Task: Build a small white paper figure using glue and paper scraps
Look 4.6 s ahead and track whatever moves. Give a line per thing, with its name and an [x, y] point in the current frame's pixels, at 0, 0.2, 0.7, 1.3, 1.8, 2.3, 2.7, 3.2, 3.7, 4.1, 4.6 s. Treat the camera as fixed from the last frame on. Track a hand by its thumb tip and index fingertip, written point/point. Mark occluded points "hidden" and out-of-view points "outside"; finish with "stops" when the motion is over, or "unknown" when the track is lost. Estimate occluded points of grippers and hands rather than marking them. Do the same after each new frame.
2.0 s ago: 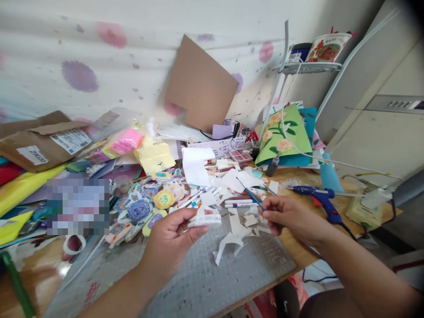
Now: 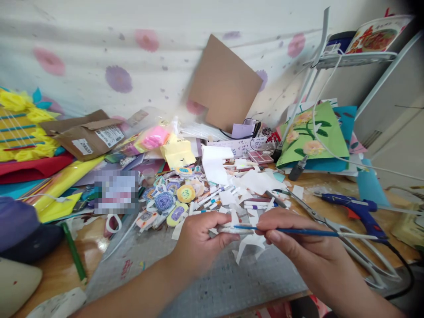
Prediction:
white padded paper figure with loop handle: [235, 228] [236, 231] [236, 231] [250, 263] [249, 253] [248, 247] [241, 234] [239, 234] [240, 233] [237, 232] [234, 232]
thin blue paintbrush: [305, 232] [308, 237] [361, 220] [305, 216] [313, 220] [320, 226] [314, 249] [306, 261] [356, 240] [323, 243] [326, 257]
left hand: [240, 234]/[237, 225] [242, 238]/[238, 233] [242, 238]/[236, 235] [256, 274]/[258, 262] [252, 263]/[253, 252] [254, 257]/[251, 243] [246, 243]/[245, 231] [243, 243]/[242, 229] [240, 240]/[236, 226] [239, 239]/[233, 225] [236, 236]/[230, 228]
right hand: [266, 231]/[262, 229] [265, 234]/[258, 234] [311, 218]/[299, 214] [274, 222]/[277, 220] [281, 229]/[286, 223] [279, 230]/[286, 226] [264, 229]/[272, 230] [253, 229]/[261, 232] [329, 237]/[304, 232] [287, 241]/[284, 239] [277, 249]/[276, 253]

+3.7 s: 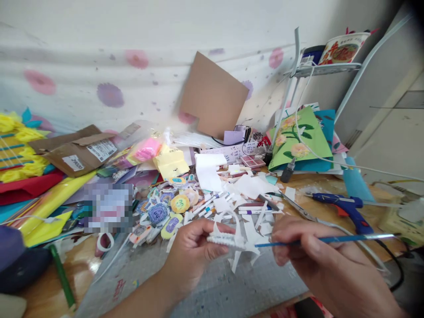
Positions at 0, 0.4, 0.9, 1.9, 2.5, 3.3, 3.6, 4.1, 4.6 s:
white padded paper figure with loop handle: [231, 241] [228, 241] [225, 240] [223, 241] [222, 233] [222, 230] [230, 250] [240, 266] [241, 269]
thin blue paintbrush: [329, 239] [305, 245] [307, 258] [253, 213] [253, 218] [288, 216] [290, 219] [304, 221] [317, 223]
left hand: [230, 248]/[227, 234] [229, 247]/[224, 234] [227, 245]/[222, 236] [230, 239]/[223, 238] [225, 231]/[226, 226] [222, 225]/[224, 219] [231, 247]/[239, 228] [229, 271]/[255, 276] [231, 270]/[254, 277]
right hand: [307, 238]/[286, 235] [273, 246]/[270, 244] [265, 254]/[262, 259] [230, 236]/[240, 239] [232, 245]/[238, 240] [288, 196]/[272, 206] [290, 200]/[279, 215] [306, 199]/[301, 219] [322, 201]/[315, 225]

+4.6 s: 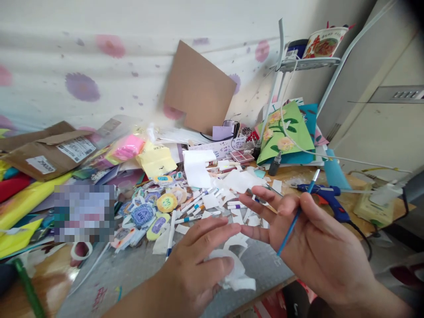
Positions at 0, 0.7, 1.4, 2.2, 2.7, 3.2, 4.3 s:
white padded paper figure with loop handle: [227, 265] [237, 276] [233, 266] [228, 262] [230, 264] stops
thin blue paintbrush: [297, 215] [296, 223] [299, 223] [302, 228] [297, 230] [302, 229] [295, 228]
left hand: [217, 268]/[238, 272] [228, 271]/[253, 280] [224, 268]/[235, 269] [216, 267]/[230, 264] [221, 267]/[233, 266] [219, 262]/[233, 262] [223, 265]/[229, 269]
right hand: [302, 192]/[294, 217] [297, 204]/[283, 237] [304, 211]/[284, 243] [309, 211]/[292, 250] [304, 217]/[286, 257] [308, 210]/[299, 248] [303, 208]/[294, 248]

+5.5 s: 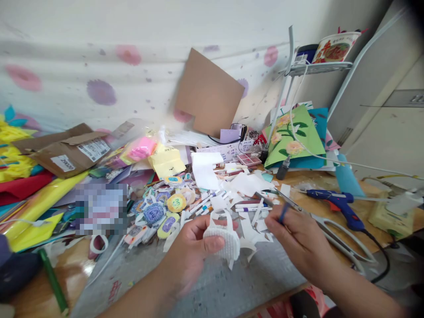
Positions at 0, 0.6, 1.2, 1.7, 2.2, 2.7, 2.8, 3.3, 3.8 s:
white padded paper figure with loop handle: [223, 241] [225, 242] [219, 231] [215, 228] [227, 250] [216, 232] [217, 231] [210, 218] [210, 229]
thin blue paintbrush: [284, 213] [270, 218] [256, 223] stops
left hand: [226, 240]/[229, 227] [228, 240]/[230, 229] [218, 224]/[220, 218] [218, 222]/[216, 225] [234, 255]/[235, 253] [221, 224]/[223, 224] [220, 223]/[223, 222] [208, 212]/[216, 203] [203, 222]/[215, 206]
right hand: [264, 219]/[267, 233] [240, 235]/[243, 243] [351, 204]/[350, 217] unknown

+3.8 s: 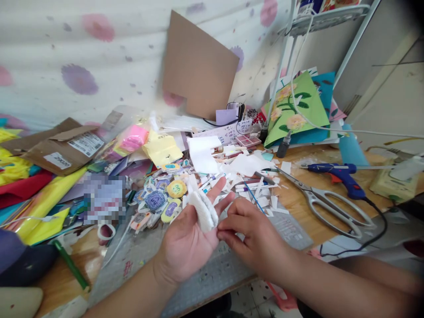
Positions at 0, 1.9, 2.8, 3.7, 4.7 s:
white padded paper figure with loop handle: [203, 209] [227, 253] [214, 250] stops
small white paper square: hidden [217, 185] [214, 183] [209, 204] [209, 201]
left hand: [197, 204]/[210, 186] [221, 259]/[233, 229] [197, 189]/[198, 197] [217, 201]/[213, 191] [215, 199]/[216, 200]
right hand: [221, 231]/[218, 237] [282, 194]/[276, 198] [222, 189]/[217, 186] [226, 210]/[218, 203] [228, 209]/[230, 208]

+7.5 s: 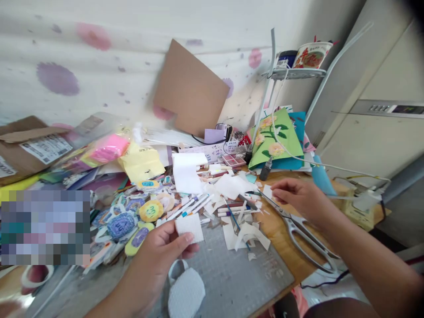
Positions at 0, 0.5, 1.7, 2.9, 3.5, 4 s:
small white paper square: [189, 229] [184, 224] [169, 214] stops
narrow white paper strip: hidden hidden [210, 247] [187, 231] [187, 232] [187, 228]
left hand: [195, 231]/[196, 231] [190, 223]/[189, 222] [209, 248]/[209, 262] [190, 225]/[198, 227] [188, 224]/[201, 225] [192, 227]/[199, 229]
right hand: [271, 191]/[268, 195] [270, 211]/[266, 214] [223, 243]/[218, 253] [251, 223]/[249, 228] [228, 200]/[237, 207] [241, 209]/[233, 210]

